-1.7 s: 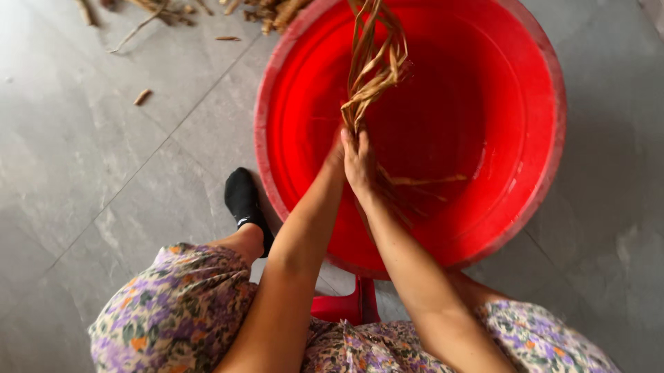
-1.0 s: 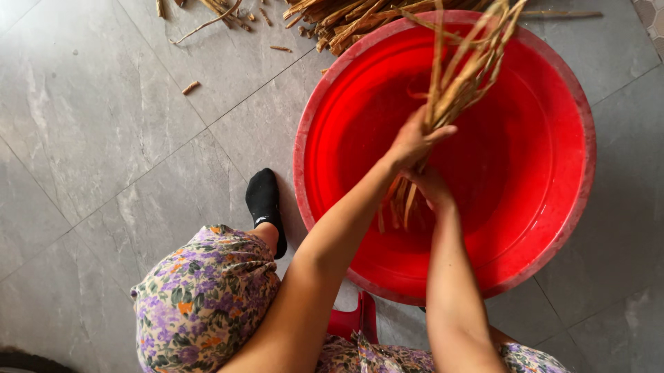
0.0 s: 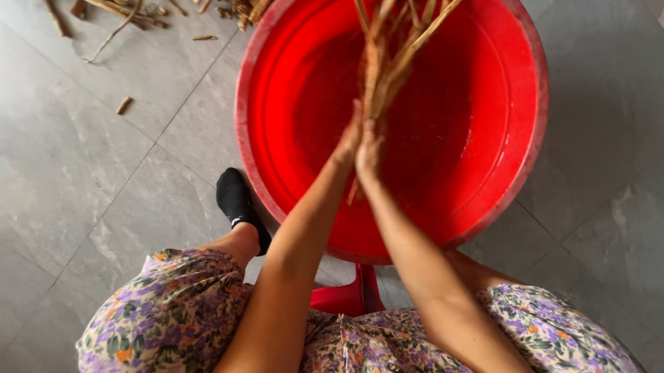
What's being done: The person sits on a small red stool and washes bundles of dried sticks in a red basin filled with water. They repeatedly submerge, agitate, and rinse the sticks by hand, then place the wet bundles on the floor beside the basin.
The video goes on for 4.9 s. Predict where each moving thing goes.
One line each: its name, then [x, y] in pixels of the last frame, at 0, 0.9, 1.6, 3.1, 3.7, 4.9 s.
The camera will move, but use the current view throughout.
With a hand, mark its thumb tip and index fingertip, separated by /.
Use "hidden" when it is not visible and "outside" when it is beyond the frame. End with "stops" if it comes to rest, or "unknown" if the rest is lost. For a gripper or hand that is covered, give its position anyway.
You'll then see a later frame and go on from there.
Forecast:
bundle of dried tan sticks: [378, 93] [370, 98] [376, 108] [371, 98] [365, 75] [382, 119]
left hand: [366, 98]/[400, 107] [374, 119]/[387, 124] [365, 115]/[367, 113] [361, 116]/[380, 123] [357, 96]/[382, 112] [374, 156]/[369, 128]
right hand: [366, 106]/[370, 100] [377, 109]/[374, 112] [415, 109]/[405, 110] [352, 118]/[361, 110] [357, 107]/[370, 99] [493, 78]/[458, 77]

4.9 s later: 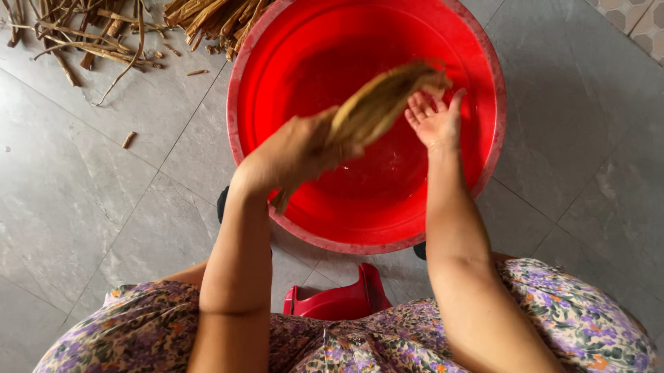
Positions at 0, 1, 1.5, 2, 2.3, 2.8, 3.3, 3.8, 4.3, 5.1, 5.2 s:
bundle of dried tan sticks: [358, 119] [349, 106] [345, 109] [343, 117] [347, 111] [348, 112] [339, 115] [363, 137] [378, 89] [369, 121] [377, 106]
left hand: [355, 152]/[349, 130] [355, 137]/[359, 136] [360, 147]/[359, 144] [355, 160]/[350, 158] [361, 154]/[360, 159] [379, 192]/[369, 188] [367, 135]/[367, 143] [309, 81]/[312, 84] [331, 110]/[336, 117] [356, 73]/[356, 74] [348, 53]/[347, 55]
right hand: [460, 79]/[430, 83] [357, 120]/[357, 122] [344, 144]/[341, 144] [347, 171]/[348, 162] [343, 151]/[338, 150] [340, 156]/[345, 148] [338, 159]/[341, 150] [387, 158]/[392, 149] [376, 125]/[376, 129] [389, 142]/[394, 127] [403, 133]/[410, 117]

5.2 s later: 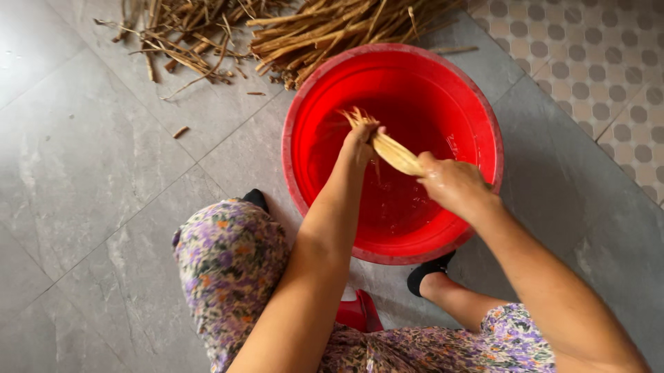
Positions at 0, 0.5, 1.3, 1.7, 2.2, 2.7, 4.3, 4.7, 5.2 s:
bundle of dried tan sticks: [398, 155] [427, 143] [490, 92] [489, 78] [491, 52] [475, 59] [410, 85] [411, 110] [441, 125]
left hand: [381, 112]/[380, 114] [344, 87]/[361, 98] [323, 107]/[339, 114] [337, 114]/[341, 114] [361, 117]/[369, 111] [479, 109]/[484, 97] [451, 65]/[459, 70] [416, 59]/[419, 69] [368, 65]/[397, 78]
right hand: [419, 178]/[426, 167] [466, 165]/[478, 152] [537, 128]/[548, 113] [529, 114]/[540, 105] [541, 88]/[548, 87] [503, 94]/[514, 85] [449, 106]/[447, 98] [426, 141]/[446, 139] [465, 161]/[489, 158]

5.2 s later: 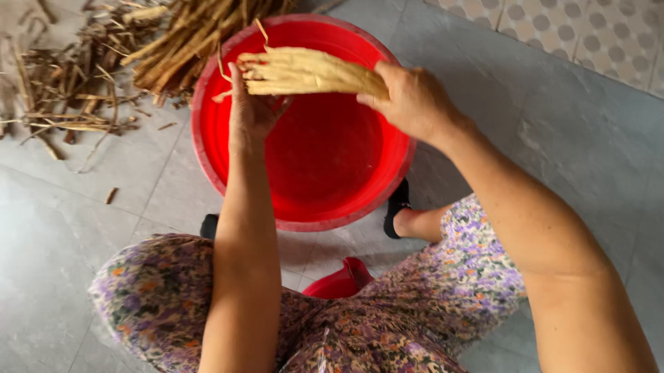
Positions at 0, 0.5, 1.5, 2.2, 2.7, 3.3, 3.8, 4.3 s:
bundle of dried tan sticks: [327, 75] [388, 90] [464, 109] stops
bundle of dried tan sticks: hidden hidden hidden hidden [202, 70] [182, 66] [140, 38] [285, 87]
left hand: [231, 49]/[269, 49] [263, 96]/[273, 97] [265, 104]/[267, 100] [196, 90]/[186, 85] [239, 83]/[195, 35] [193, 70]/[187, 54] [156, 27]/[147, 14] [307, 106]/[287, 76]

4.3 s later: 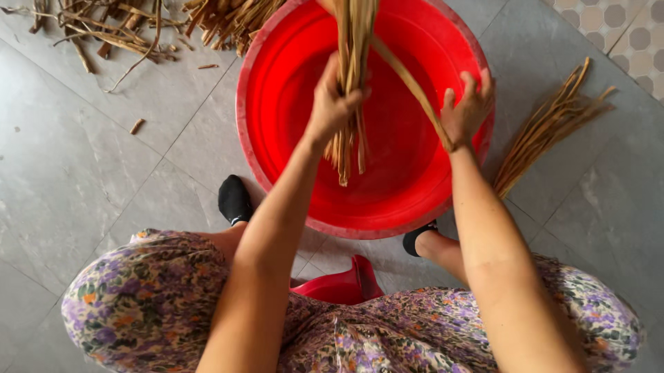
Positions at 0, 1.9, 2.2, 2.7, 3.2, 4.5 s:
bundle of dried tan sticks: [353, 62] [334, 106] [333, 85] [340, 88] [378, 107] [381, 78]
left hand: [370, 90]/[359, 49] [352, 136]/[364, 148] [332, 127]/[356, 129] [365, 142]/[361, 150] [380, 184]/[368, 181] [376, 138]/[365, 131]
right hand: [447, 77]/[468, 52] [348, 117]/[363, 118] [337, 124]/[346, 128] [375, 109]/[372, 118] [367, 138]/[376, 126] [383, 105]/[374, 106]

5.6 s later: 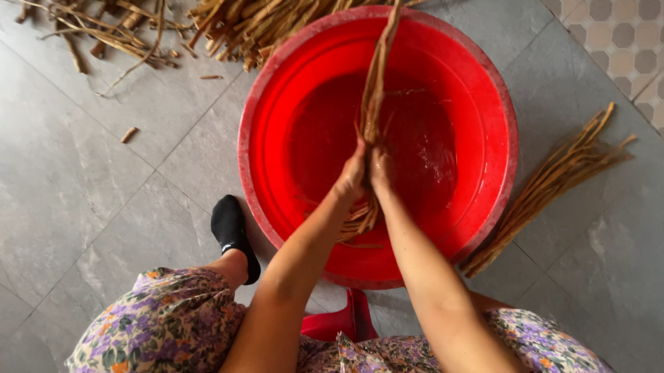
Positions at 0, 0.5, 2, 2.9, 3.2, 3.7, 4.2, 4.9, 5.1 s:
bundle of dried tan sticks: [370, 145] [373, 169] [373, 190] [350, 225] [384, 152] [379, 148] [374, 147] [356, 150] [356, 156]
left hand: [357, 129]/[384, 141] [382, 148]/[383, 149] [378, 137]/[393, 144] [404, 193]/[397, 189] [393, 83]/[400, 81] [353, 134]/[354, 135] [371, 145]/[376, 141] [369, 153]/[357, 142] [368, 166]/[369, 168]
right hand: [359, 130]/[370, 129] [386, 135]/[393, 131] [373, 129]/[382, 115] [415, 136]/[403, 148] [428, 112]/[398, 104] [402, 132]/[399, 134] [374, 131]/[370, 137] [404, 147]/[405, 150] [357, 158]/[364, 155]

